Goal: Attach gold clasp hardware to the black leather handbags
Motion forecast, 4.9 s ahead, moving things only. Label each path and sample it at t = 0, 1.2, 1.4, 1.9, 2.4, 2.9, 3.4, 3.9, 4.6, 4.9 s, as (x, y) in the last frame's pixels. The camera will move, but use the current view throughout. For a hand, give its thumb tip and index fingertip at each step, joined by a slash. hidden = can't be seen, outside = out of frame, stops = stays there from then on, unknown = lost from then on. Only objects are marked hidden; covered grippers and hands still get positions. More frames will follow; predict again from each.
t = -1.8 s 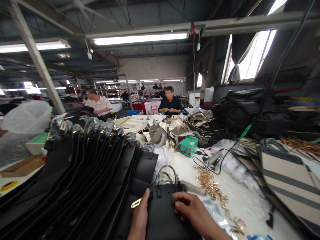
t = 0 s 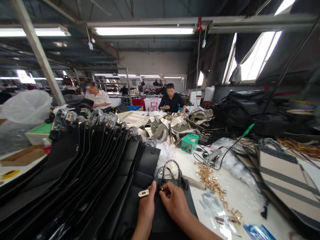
black leather handbag: (167, 213) outside (172, 236) (170, 219) (172, 235) outside outside outside (177, 236) (174, 230)

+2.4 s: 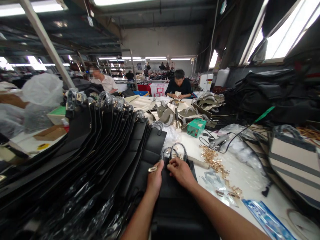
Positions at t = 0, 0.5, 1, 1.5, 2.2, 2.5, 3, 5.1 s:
black leather handbag: (175, 201) (180, 214) (181, 215) (180, 210) (179, 203) (177, 198) (177, 200) (180, 204)
right hand: (169, 167)/(169, 166) (168, 168)/(170, 166) (169, 168)/(171, 167) (170, 168)/(172, 167) (170, 169)/(171, 167) (170, 168)/(171, 167) (171, 166)/(171, 169) (240, 190)/(234, 187)

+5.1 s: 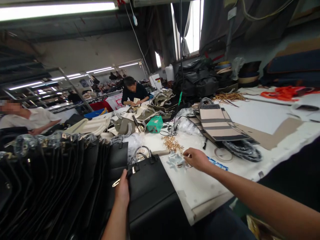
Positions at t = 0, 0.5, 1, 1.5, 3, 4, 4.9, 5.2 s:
black leather handbag: (153, 197) (153, 198) (151, 195) (146, 184) (145, 185) (145, 183) (132, 191) (133, 192)
small gold clasp fitting: (134, 170) (133, 171) (130, 173) (130, 174) (129, 175) (125, 177) hidden hidden
gold pronged clasp piece: hidden hidden (188, 158) (185, 156) hidden (153, 158) hidden hidden
left hand: (128, 169)/(132, 172) (128, 171)/(136, 170) (125, 172)/(134, 170) (122, 174)/(129, 172) (122, 174)/(128, 171) (115, 179)/(112, 166) (149, 191)/(149, 180) (147, 194)/(143, 185)
right hand: (185, 158)/(183, 158) (192, 158)/(190, 159) (190, 157)/(190, 157) (187, 158)/(187, 159) (151, 165)/(150, 160) (152, 164)/(153, 166) (152, 182)/(149, 180) (151, 177)/(144, 179)

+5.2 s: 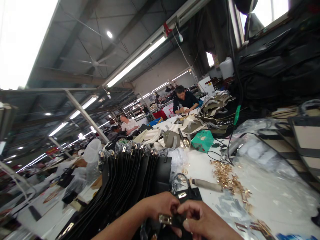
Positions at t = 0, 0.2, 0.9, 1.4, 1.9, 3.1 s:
black leather handbag: (165, 232) (166, 232) (178, 239) (167, 230) outside outside
gold pronged clasp piece: hidden hidden (195, 217) (182, 230) hidden (195, 231)
left hand: outside/(178, 225) (175, 234)/(176, 219) (164, 228)/(164, 220) (186, 207)/(179, 198) (118, 208)/(122, 199) (194, 225)/(193, 235)
right hand: (184, 228)/(179, 221) (185, 221)/(181, 215) (193, 207)/(188, 202) (183, 235)/(182, 226) outside (198, 236)/(198, 234)

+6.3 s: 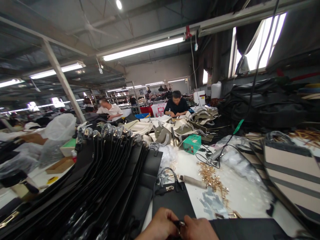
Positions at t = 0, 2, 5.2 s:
black leather handbag: (233, 231) outside (232, 218)
left hand: (178, 235)/(178, 227) outside/(181, 220) (189, 215)/(187, 203)
right hand: (184, 223)/(186, 232) outside unknown

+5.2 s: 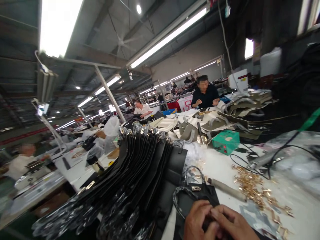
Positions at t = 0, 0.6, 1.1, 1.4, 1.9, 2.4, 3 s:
left hand: (215, 225)/(213, 210) (215, 208)/(215, 205) (220, 216)/(214, 205) (219, 215)/(214, 209) (213, 212)/(212, 209) (214, 219)/(213, 211) (215, 214)/(213, 204)

